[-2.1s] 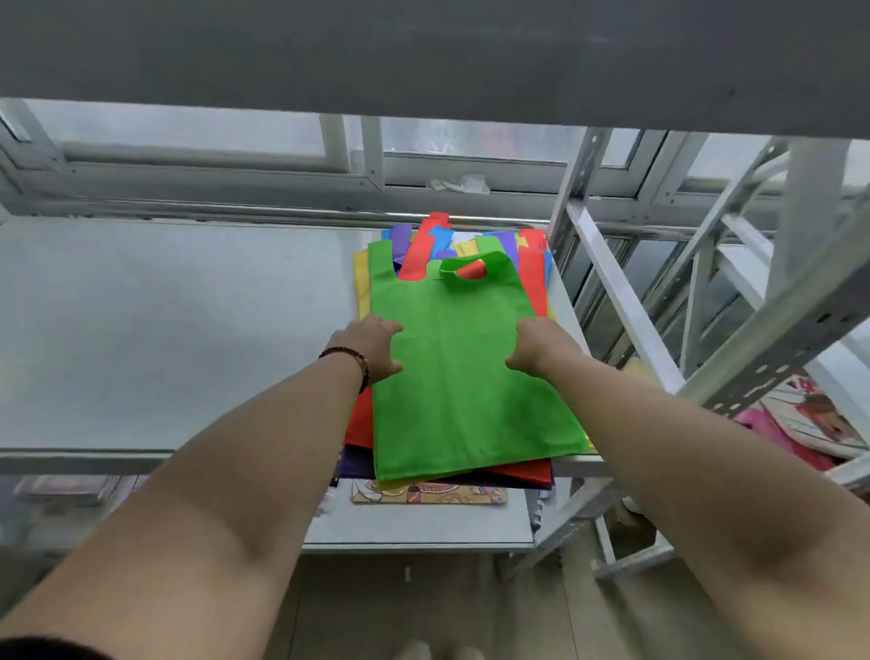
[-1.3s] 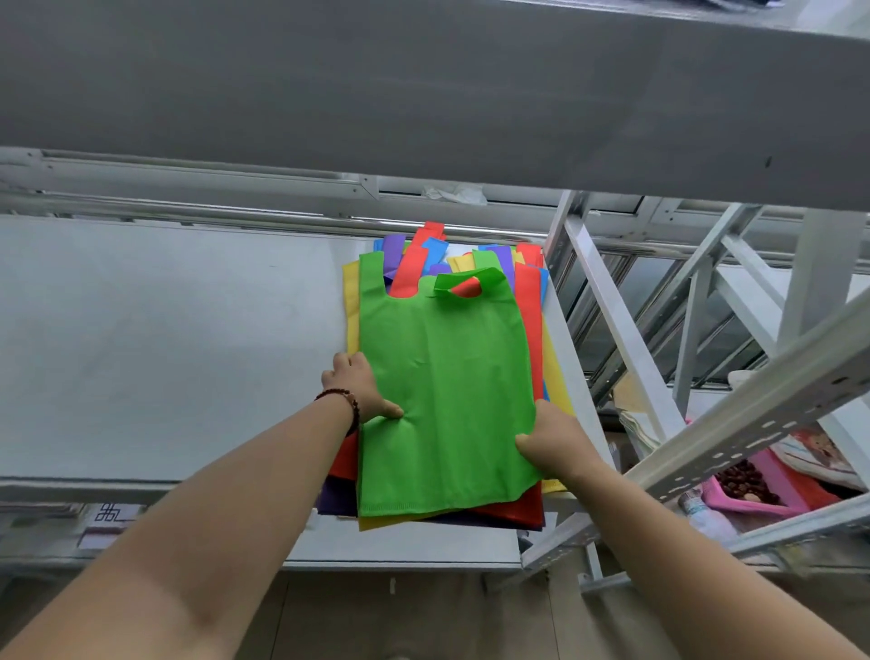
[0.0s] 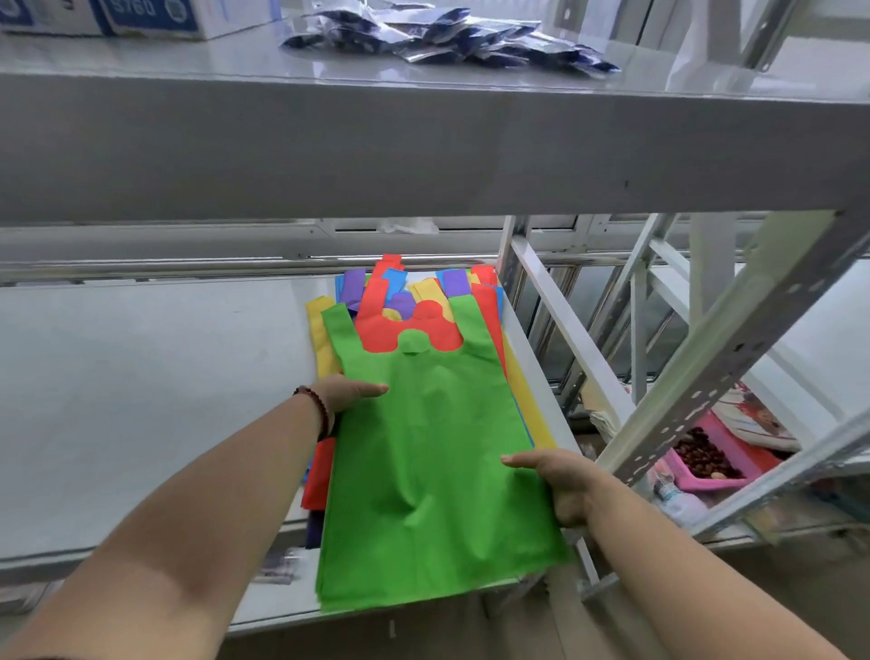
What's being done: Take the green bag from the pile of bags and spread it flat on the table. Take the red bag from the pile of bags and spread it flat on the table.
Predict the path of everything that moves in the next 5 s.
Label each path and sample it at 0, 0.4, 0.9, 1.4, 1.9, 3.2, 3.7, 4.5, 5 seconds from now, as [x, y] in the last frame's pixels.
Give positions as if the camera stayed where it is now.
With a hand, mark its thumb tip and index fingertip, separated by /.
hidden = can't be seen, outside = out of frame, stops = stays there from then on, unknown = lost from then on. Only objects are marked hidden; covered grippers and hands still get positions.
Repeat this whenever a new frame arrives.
green bag: [430, 463] [437, 435] [549, 515] outside outside outside outside outside outside
left hand: [388, 398]/[378, 403] [369, 375]/[373, 363] [444, 403]/[456, 385] outside outside outside outside outside outside
right hand: [496, 468]/[495, 482] [504, 458]/[499, 446] [658, 588]/[636, 504] outside outside outside outside outside outside

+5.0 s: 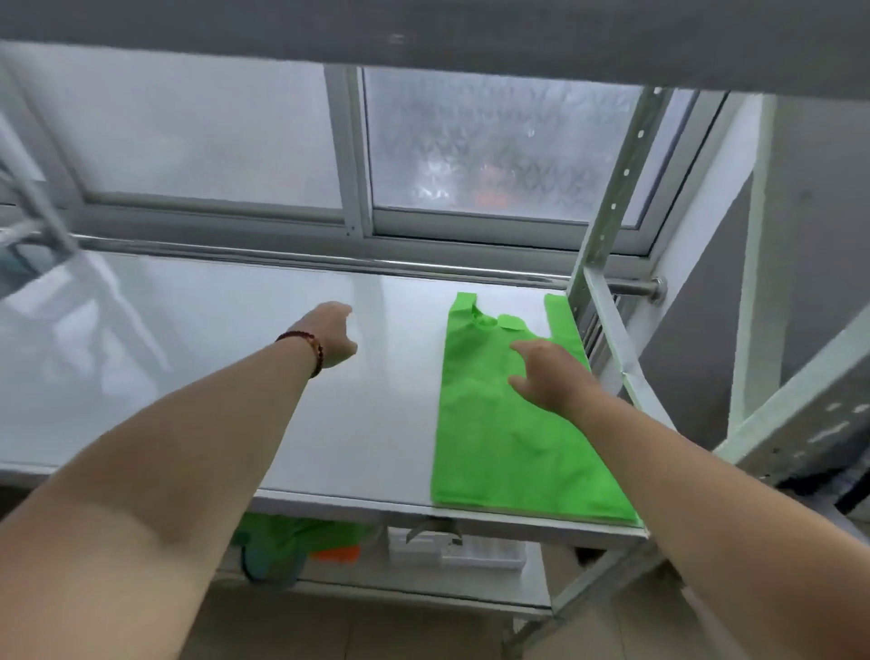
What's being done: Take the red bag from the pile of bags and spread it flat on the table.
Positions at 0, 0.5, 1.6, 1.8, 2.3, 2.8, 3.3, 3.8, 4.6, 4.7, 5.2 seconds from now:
left hand: [351, 340]/[346, 304] outside unknown
right hand: [513, 379]/[517, 351] [81, 356]/[90, 324] outside outside outside outside outside outside outside outside outside

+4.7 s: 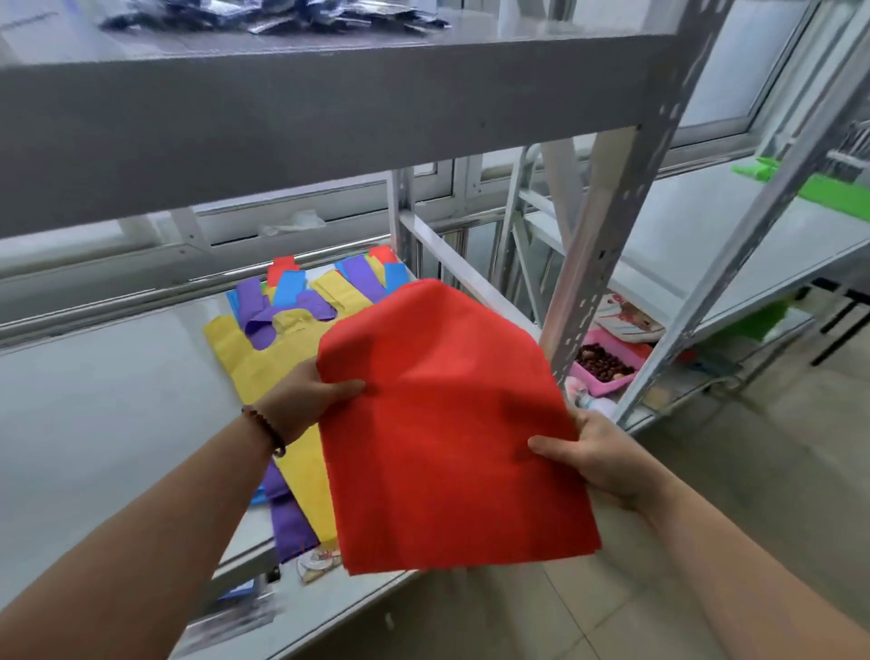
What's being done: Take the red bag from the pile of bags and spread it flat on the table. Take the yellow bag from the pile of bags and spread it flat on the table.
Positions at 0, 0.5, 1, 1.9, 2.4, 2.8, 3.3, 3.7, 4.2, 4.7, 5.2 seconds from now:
red bag: [449, 429] [789, 439] outside outside outside outside [793, 220] stops
left hand: [373, 395]/[373, 365] [679, 361]/[695, 329] outside outside outside outside/[867, 113] [773, 212]/[761, 209] [783, 198]/[758, 199] [856, 213]/[824, 203] outside outside
right hand: [520, 444]/[512, 422] outside outside outside outside outside [845, 217]/[829, 212] [850, 184]/[833, 180] [844, 180]/[816, 171] outside outside/[846, 484]

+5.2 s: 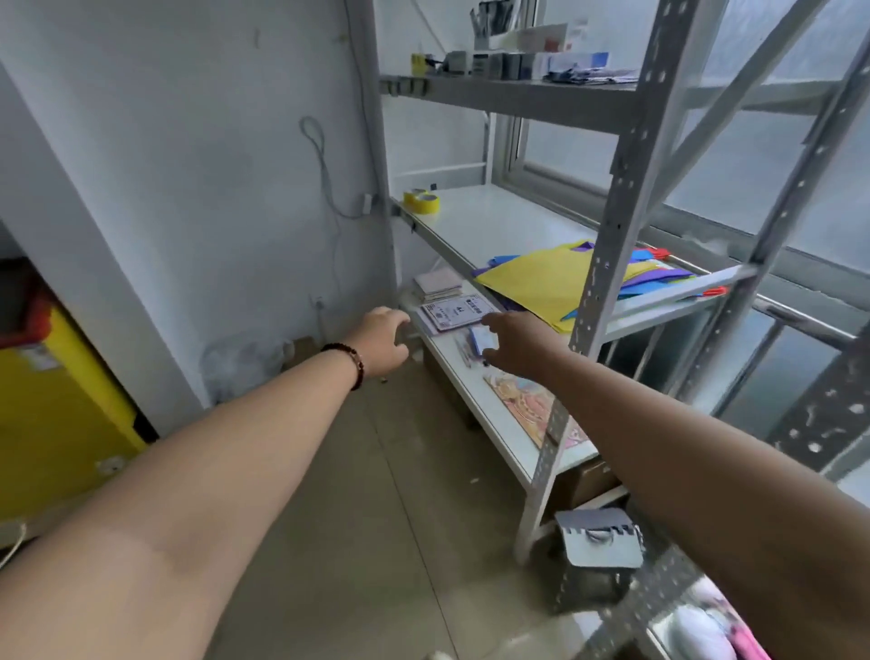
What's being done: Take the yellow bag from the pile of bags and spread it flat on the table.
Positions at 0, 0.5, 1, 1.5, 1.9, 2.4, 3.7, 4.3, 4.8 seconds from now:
yellow bag: [551, 280] [551, 280] [551, 280] [547, 277] [549, 249] [511, 262] [514, 432] outside outside
left hand: [403, 348]/[405, 321] [420, 252]/[426, 239] [474, 249]/[482, 248] [524, 261]/[527, 267] [530, 244]/[514, 253] [525, 238]/[532, 241] [617, 403]/[659, 424] outside outside
right hand: [488, 348]/[483, 318] [476, 262]/[477, 251] [528, 281]/[545, 283] [564, 287]/[579, 297] [555, 253]/[563, 249] [503, 285]/[516, 276] [404, 402]/[503, 493] outside unknown

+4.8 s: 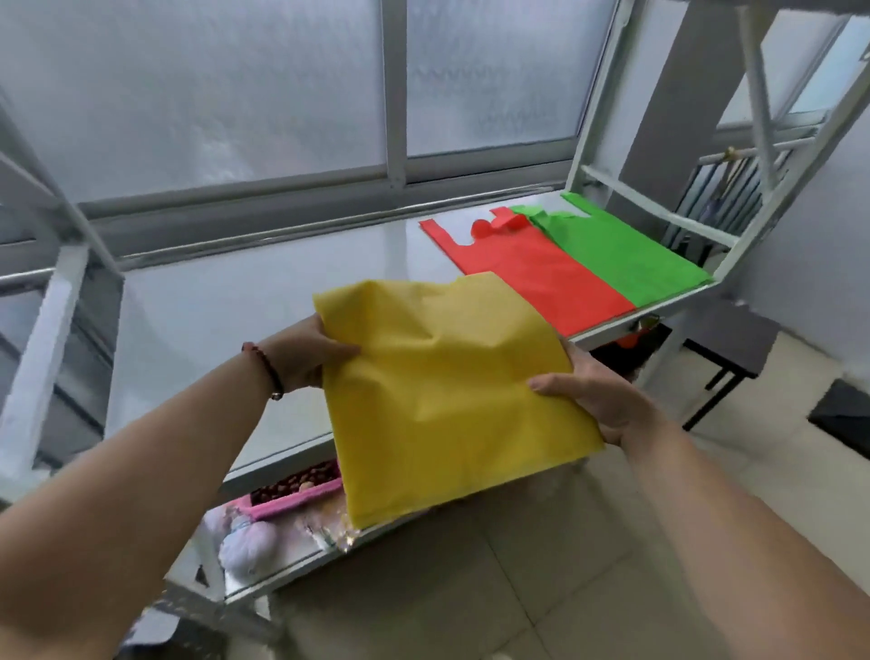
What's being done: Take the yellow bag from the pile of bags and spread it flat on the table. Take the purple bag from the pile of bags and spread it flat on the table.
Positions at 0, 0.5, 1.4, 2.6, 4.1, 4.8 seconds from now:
yellow bag: [449, 388] [405, 314] [435, 277] stops
left hand: [373, 352]/[370, 319] [369, 317]/[355, 300] [308, 297]/[283, 278] unknown
right hand: [529, 398]/[514, 326] [502, 330]/[489, 314] [464, 254]/[457, 231] unknown

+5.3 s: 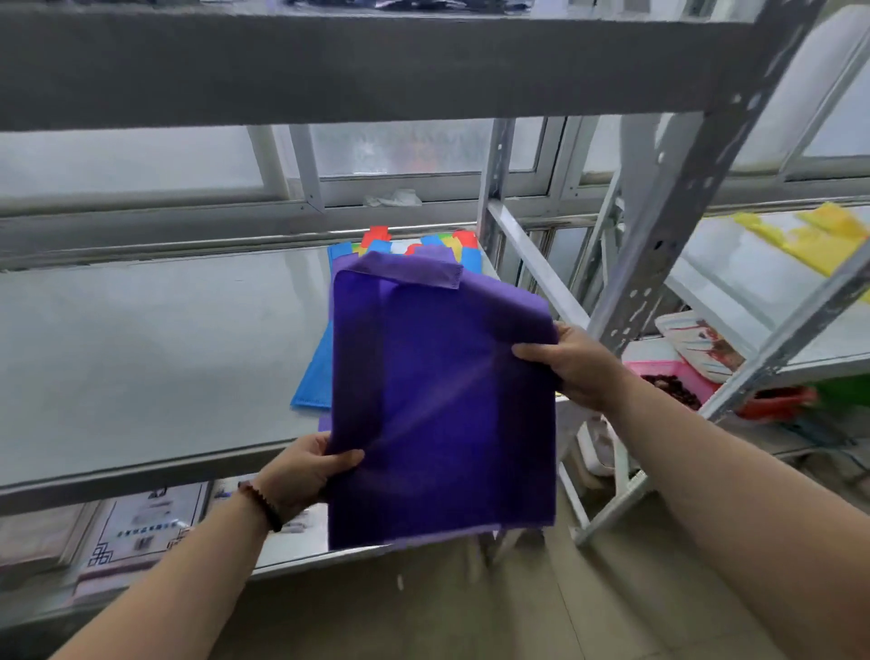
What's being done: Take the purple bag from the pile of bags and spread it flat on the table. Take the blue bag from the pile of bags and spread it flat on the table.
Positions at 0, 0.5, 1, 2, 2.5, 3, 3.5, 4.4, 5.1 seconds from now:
purple bag: [442, 401] [812, 522] outside outside [832, 287] [848, 284] [848, 284] hidden hidden
left hand: [368, 462]/[377, 449] [637, 549]/[641, 532] [867, 470]/[852, 438] [859, 241]/[844, 203] [771, 316]/[754, 316] [782, 317]/[750, 310] [864, 423]/[824, 423] [561, 612]/[482, 587] [335, 372]/[316, 361]
right hand: [511, 356]/[502, 336] outside outside outside [824, 274]/[802, 273] [835, 272]/[817, 269] outside/[855, 369] [574, 449]/[537, 428] [438, 336]/[434, 318]

